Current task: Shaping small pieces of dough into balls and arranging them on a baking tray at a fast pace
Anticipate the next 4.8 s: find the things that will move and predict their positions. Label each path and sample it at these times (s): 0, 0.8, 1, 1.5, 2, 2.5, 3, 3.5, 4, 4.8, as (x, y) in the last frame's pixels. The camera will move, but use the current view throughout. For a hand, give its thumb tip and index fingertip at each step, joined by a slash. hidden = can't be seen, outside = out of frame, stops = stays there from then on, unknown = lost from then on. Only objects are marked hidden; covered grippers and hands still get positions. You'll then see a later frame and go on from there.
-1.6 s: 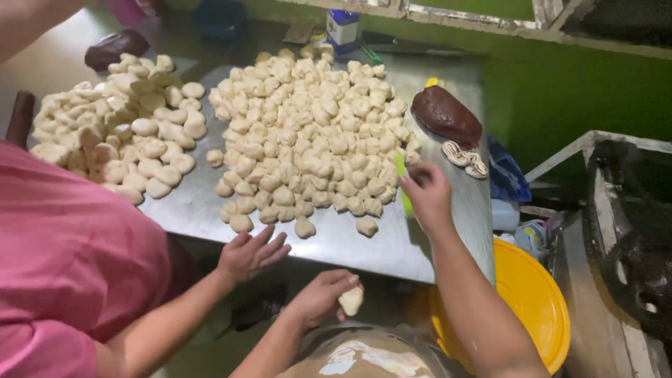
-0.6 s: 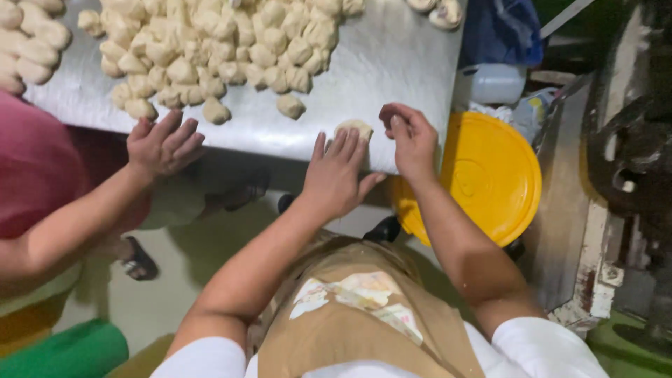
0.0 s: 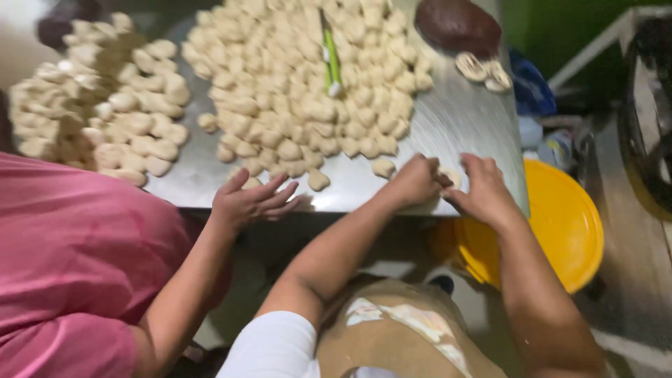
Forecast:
green utility knife: (331, 58) (331, 58) (331, 58) (331, 58) (331, 58) (331, 58) (331, 58) (331, 58) (331, 58) (469, 110)
dough piece: (449, 180) (448, 181) (445, 178) (437, 186) (436, 178) (435, 171) (435, 182) (434, 193) (436, 199) (431, 182)
dab of dark red filling: (466, 168) (453, 182) (447, 184) (434, 187) (434, 180) (434, 173) hidden hidden hidden hidden
left hand: (449, 195)/(437, 181) (450, 209)/(437, 172) (453, 219)/(449, 181) (434, 243)/(434, 198) (453, 241)/(460, 208) (426, 248)/(456, 202) (411, 198)/(425, 161) (433, 196)/(422, 182) (430, 203)/(422, 181) (434, 187)/(431, 169)
right hand: (443, 195)/(458, 164) (454, 210)/(471, 171) (446, 222)/(457, 181) (433, 223)/(445, 194) (424, 176)/(433, 153) (413, 132)/(430, 112) (418, 216)/(428, 174) (442, 200)/(449, 187) (365, 89)/(367, 63) (454, 116)/(459, 104)

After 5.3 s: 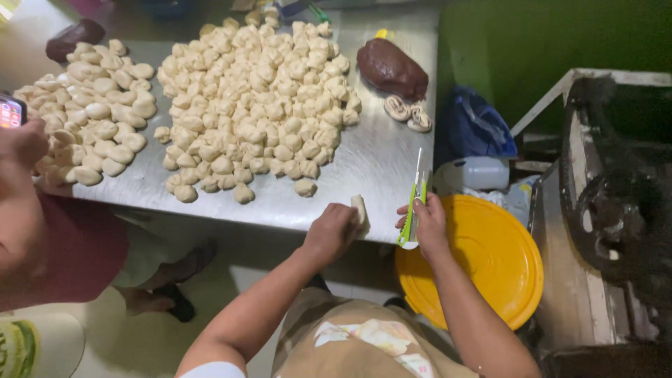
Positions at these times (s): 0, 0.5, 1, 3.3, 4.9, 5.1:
green utility knife: (414, 205) (366, 224) hidden (387, 163) stops
dark metal baking tray: hidden (496, 377) (496, 377) outside (493, 216) (551, 189)
dough piece: (358, 211) (357, 206) (361, 206) (375, 103) stops
left hand: (356, 226)/(354, 211) (360, 191)/(354, 196) (358, 195)/(355, 192) (568, 370)/(551, 344) (399, 166)/(429, 174) (396, 186)/(426, 169)
right hand: (414, 202)/(414, 196) (363, 249)/(364, 215) (363, 246)/(361, 218) unknown

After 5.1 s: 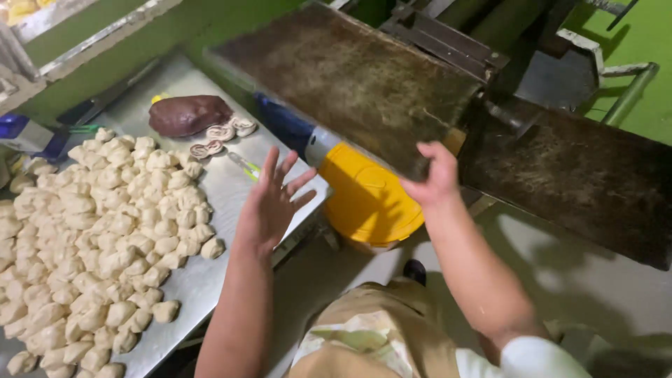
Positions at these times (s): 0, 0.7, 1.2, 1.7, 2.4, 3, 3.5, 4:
dark metal baking tray: (352, 84) (387, 53) (372, 70) stops
dough piece: (207, 149) (207, 149) (207, 149) (204, 149) (210, 100) (301, 40) (285, 42) (285, 42)
swirled filled pastry: (222, 132) (222, 132) (222, 132) (222, 132) (222, 132) (222, 132) (211, 133) outside
left hand: (266, 168)/(277, 143) (349, 189)/(345, 189) (313, 197)/(309, 199) (254, 218)/(256, 214) (238, 204)/(238, 198) (240, 199)/(229, 192) (240, 209)/(237, 196) (239, 199)/(230, 189)
right hand: (416, 140)/(413, 134) (406, 117)/(406, 101) (413, 148)/(395, 141) (207, 154)/(194, 141) (212, 107)/(206, 91) (290, 49)/(296, 25) (215, 134)/(206, 124) outside

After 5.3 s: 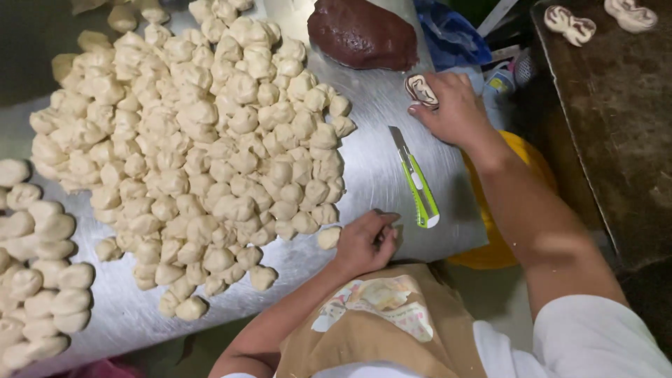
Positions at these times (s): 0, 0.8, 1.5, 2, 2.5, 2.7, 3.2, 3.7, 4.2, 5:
green utility knife: (416, 181) (416, 181) (416, 181) (389, 185) (293, 165) stops
dough piece: (329, 237) hidden hidden (326, 303) (353, 261) (366, 241) (393, 198) (401, 213) (403, 212) (394, 235)
dab of dark red filling: hidden hidden hidden hidden hidden hidden hidden (398, 206) (396, 216) (391, 232)
left hand: (393, 231)/(398, 217) (387, 235)/(382, 222) (345, 240)/(343, 229) (308, 309)/(323, 290) (385, 275)/(389, 259) (408, 226)/(409, 216) (421, 234)/(404, 200) (392, 217)/(383, 182) (402, 242)/(404, 223) (402, 301)/(390, 257)

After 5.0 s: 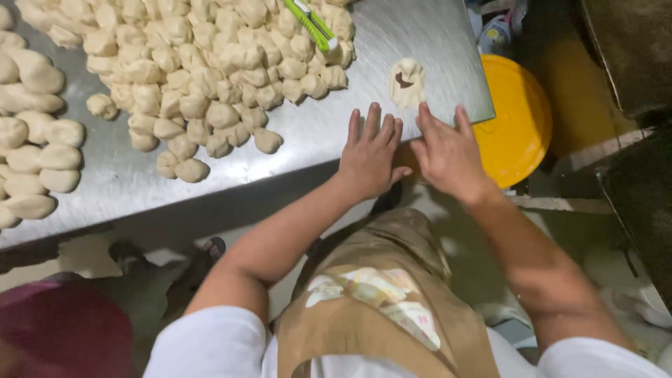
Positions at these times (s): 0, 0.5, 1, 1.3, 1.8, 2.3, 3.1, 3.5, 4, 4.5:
green utility knife: (308, 19) (308, 19) (308, 19) (308, 19) (308, 19) (308, 19) outside (387, 59) (421, 173) (450, 193)
dough piece: (406, 83) (400, 68) (395, 54) (402, 91) (412, 86) (400, 79) (379, 67) (424, 70) (396, 72) (396, 103)
dab of dark red filling: (403, 80) (396, 62) (389, 45) hidden hidden hidden hidden hidden hidden hidden
left hand: (409, 172)/(399, 120) (434, 146)/(427, 93) (404, 155)/(408, 104) (385, 115)/(390, 82) (407, 99)/(392, 73) (360, 130)/(361, 99) (323, 21)/(340, 46) (396, 125)/(381, 131) (385, 92)/(371, 67) (394, 139)/(396, 122)
right hand: (414, 143)/(422, 105) (373, 67)/(399, 61) outside (402, 135)/(401, 100) (407, 95)/(428, 65) (376, 40)/outside (379, 28)/outside (386, 86)/(377, 70) (419, 191)/(415, 199) (445, 201)/(454, 172)

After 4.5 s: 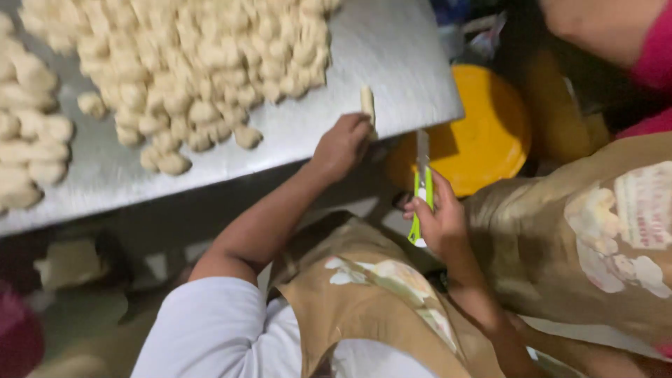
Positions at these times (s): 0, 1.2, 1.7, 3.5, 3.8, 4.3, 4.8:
green utility knife: (422, 191) (393, 130) (498, 137) outside stops
dough piece: (368, 105) (368, 96) outside hidden outside stops
dough piece: hidden hidden hidden (397, 55) (386, 57) (389, 73) (398, 72)
dab of dark red filling: hidden hidden hidden hidden (390, 5) (384, 67) (390, 74)
left hand: (368, 141)/(370, 124) (364, 79)/(358, 77) outside (433, 100)/(407, 63) (410, 118)/(397, 67) (384, 73)/(374, 67) (384, 78)/(374, 66)
right hand: (418, 199)/(427, 172) (412, 158)/(404, 140) (501, 149)/(505, 117) outside (402, 22)/outside (399, 64)/(405, 46) (414, 79)/(416, 64)

